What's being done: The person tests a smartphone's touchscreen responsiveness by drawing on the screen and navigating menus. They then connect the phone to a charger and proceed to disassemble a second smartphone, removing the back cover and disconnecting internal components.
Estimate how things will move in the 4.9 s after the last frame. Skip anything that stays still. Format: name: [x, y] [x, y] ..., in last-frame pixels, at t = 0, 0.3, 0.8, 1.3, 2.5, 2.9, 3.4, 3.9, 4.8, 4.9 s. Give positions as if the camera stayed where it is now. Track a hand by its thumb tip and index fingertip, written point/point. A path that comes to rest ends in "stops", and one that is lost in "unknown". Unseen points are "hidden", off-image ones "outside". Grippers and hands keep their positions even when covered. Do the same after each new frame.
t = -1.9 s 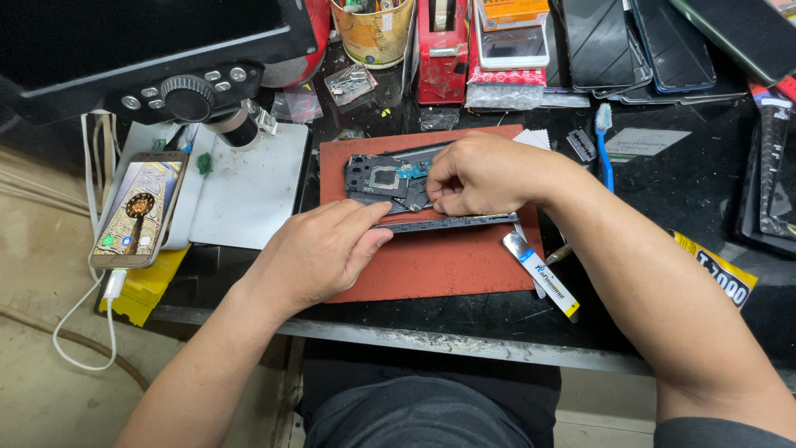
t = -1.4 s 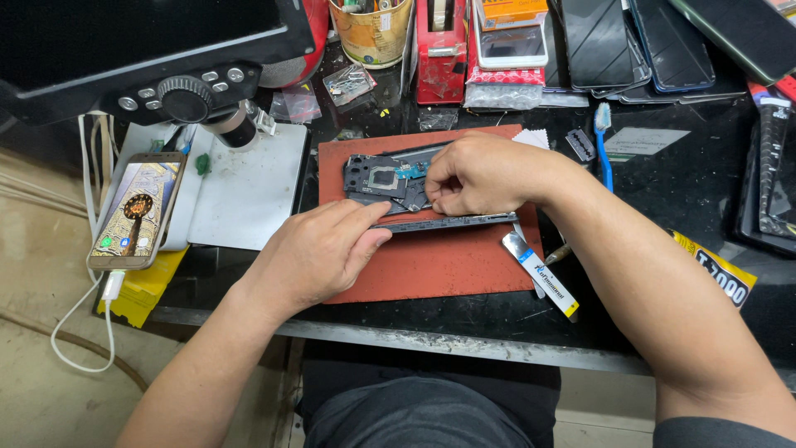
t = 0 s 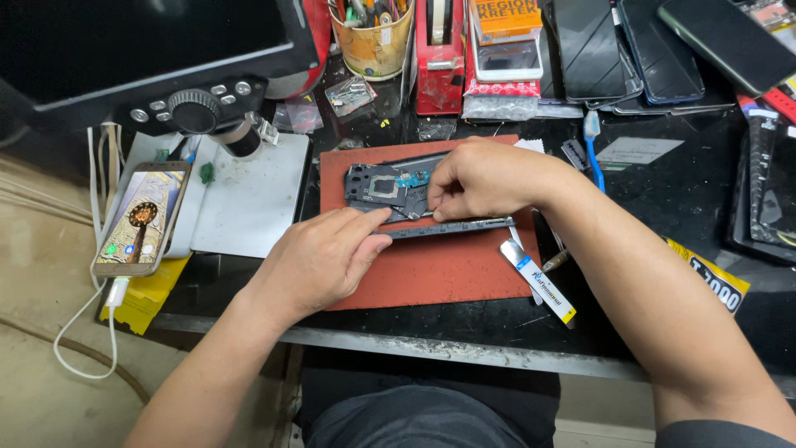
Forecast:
opened smartphone body with exposed battery: [435, 229] [434, 235] [436, 250] [436, 251] [425, 226] [419, 236] [425, 237] [434, 232] stops
left hand: [383, 238]/[388, 214] [385, 253]/[390, 218] [394, 288]/[398, 234] [398, 287]/[390, 232] [318, 247]/[317, 219] [355, 261]/[348, 242] [362, 261]/[353, 250] [365, 258]/[355, 247] [362, 245]/[354, 235] [363, 246]/[354, 236]
right hand: [437, 217]/[440, 213] [454, 203]/[444, 199] [474, 173]/[457, 167] [471, 184]/[452, 174] [468, 230]/[476, 231] [468, 247]/[474, 242] [481, 248]/[496, 229] [616, 405]/[626, 429] [508, 221]/[488, 208] [506, 223]/[488, 212]

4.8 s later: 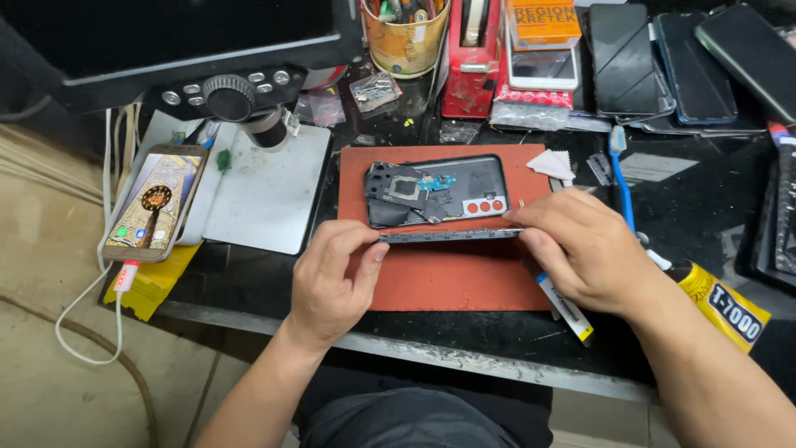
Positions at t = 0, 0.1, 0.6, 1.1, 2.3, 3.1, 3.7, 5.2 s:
left hand: [379, 246]/[372, 235] [380, 247]/[371, 236] [381, 257]/[373, 239] [383, 265]/[373, 238] [384, 264]/[375, 237] [375, 252]/[370, 236] stops
right hand: [531, 232]/[510, 217] [528, 233]/[510, 221] [509, 258]/[506, 231] [509, 261]/[504, 233] [509, 263]/[503, 234] [510, 244]/[508, 210] stops

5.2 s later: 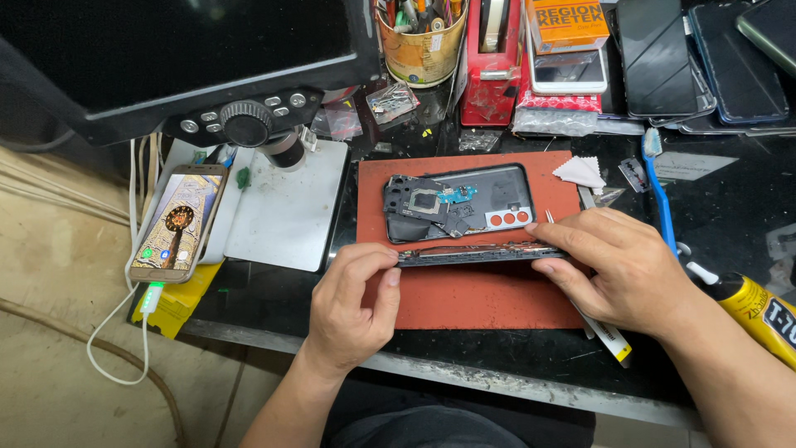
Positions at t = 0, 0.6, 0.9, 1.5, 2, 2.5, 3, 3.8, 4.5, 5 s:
left hand: [392, 270]/[392, 257] [392, 268]/[392, 258] [394, 271]/[394, 260] [394, 272]/[394, 262] [393, 274]/[394, 261] [396, 283]/[391, 271] [400, 299]/[398, 270] [408, 292]/[409, 255] [409, 281]/[406, 237] [431, 294]/[427, 272]
right hand: [539, 263]/[532, 231] [533, 271]/[531, 231] [544, 256]/[534, 241] [545, 257]/[534, 249] [544, 256]/[534, 249] [546, 262]/[536, 256] [553, 270]/[537, 263] [544, 259]/[535, 250] [532, 248]/[531, 238] [552, 264]/[539, 247]

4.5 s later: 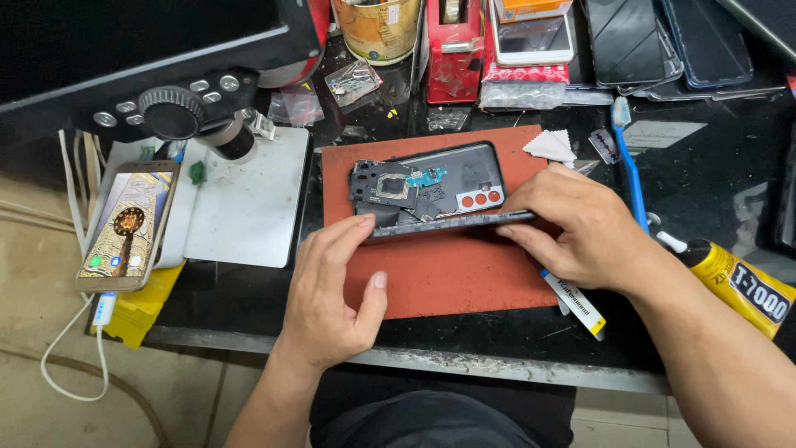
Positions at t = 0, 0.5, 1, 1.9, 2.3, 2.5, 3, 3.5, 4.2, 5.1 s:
opened smartphone body with exposed battery: [450, 225] [448, 244] [452, 244] [453, 235] [438, 247] stops
left hand: [376, 273]/[368, 227] [398, 285]/[392, 262] [408, 281]/[407, 255] [410, 285]/[405, 256] [406, 293]/[410, 260] [403, 291]/[408, 261] [401, 288]/[407, 260] [395, 284]/[404, 255] [308, 237]/[313, 216] [332, 248]/[350, 241]
right hand: [500, 230]/[499, 219] [521, 244]/[507, 228] [502, 275]/[504, 232] [494, 272]/[500, 225] [487, 272]/[494, 241] [491, 273]/[496, 244] [495, 269]/[498, 243] [517, 208]/[506, 207] [509, 205]/[503, 202] [503, 210]/[497, 206]

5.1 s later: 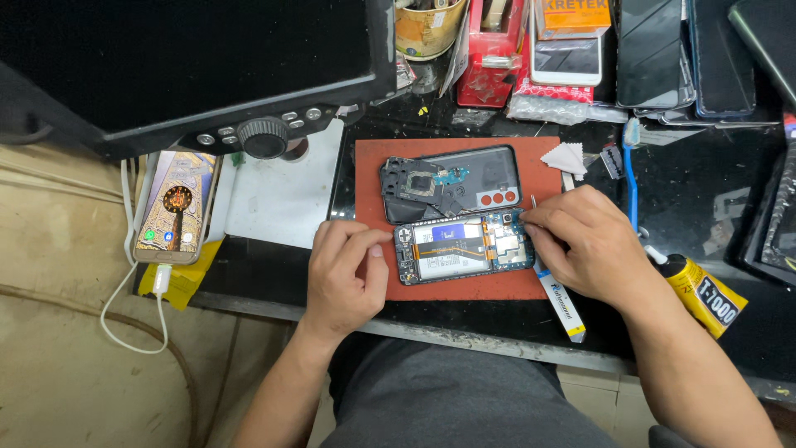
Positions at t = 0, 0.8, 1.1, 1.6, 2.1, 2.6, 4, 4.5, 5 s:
opened smartphone body with exposed battery: [464, 248] [465, 245] [468, 246] [468, 245] [467, 245] [465, 245] [464, 246] [469, 246] [474, 200]
white, blue and yellow pry tool: [560, 300] [560, 300] [560, 300] [560, 300] [560, 300] [560, 300] [560, 300] [560, 300] [540, 325]
left hand: [374, 245]/[391, 240] [380, 245]/[396, 239] [384, 247]/[399, 241] [387, 246]/[398, 236] [405, 191]/[407, 176] [386, 260]/[390, 249] [424, 284]/[404, 249] [411, 271]/[418, 259] [393, 208]/[405, 207]
right hand: [524, 223]/[520, 218] [526, 223]/[522, 217] [530, 222]/[526, 215] [536, 227]/[528, 218] [538, 228]/[534, 220] [524, 231]/[521, 220] [527, 225]/[524, 214] [600, 200]/[602, 187] [534, 335]/[517, 302]

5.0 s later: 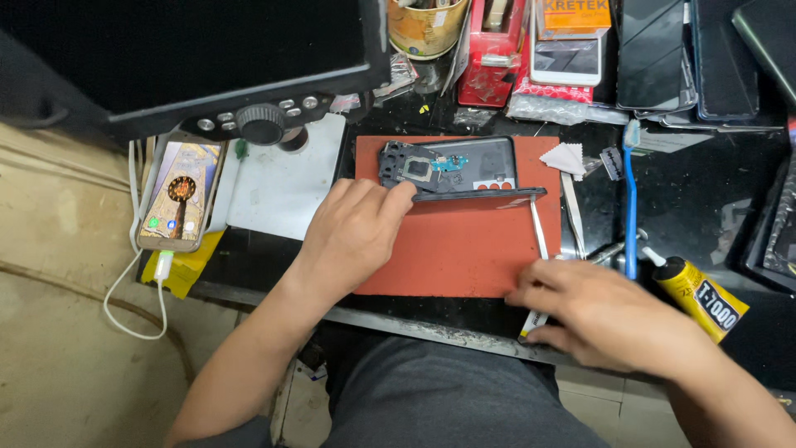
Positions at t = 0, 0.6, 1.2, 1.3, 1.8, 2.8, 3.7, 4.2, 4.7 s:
opened smartphone body with exposed battery: [470, 195] [470, 198] [464, 235] [462, 238] stops
black phone back cover with inner plate: [448, 167] [448, 167] [448, 167] [448, 167] [448, 167] [448, 167] [452, 171] [520, 165] [690, 179]
white, blue and yellow pry tool: [535, 322] [544, 320] [592, 201] [586, 200] [610, 205] stops
left hand: [389, 200]/[401, 201] [413, 210]/[402, 206] [399, 249]/[412, 247] [399, 255]/[412, 252] [404, 269]/[414, 253] [401, 268]/[418, 253] [410, 272]/[411, 259] [415, 275]/[418, 258] [422, 280]/[425, 259]
right hand: [528, 333]/[513, 300] [558, 320]/[559, 314] [601, 198]/[598, 189] [589, 196]/[588, 179] [486, 226]/[480, 212] [487, 220]/[485, 218] [521, 158]/[531, 176] [585, 133]/[595, 151] [745, 126]/[742, 132]

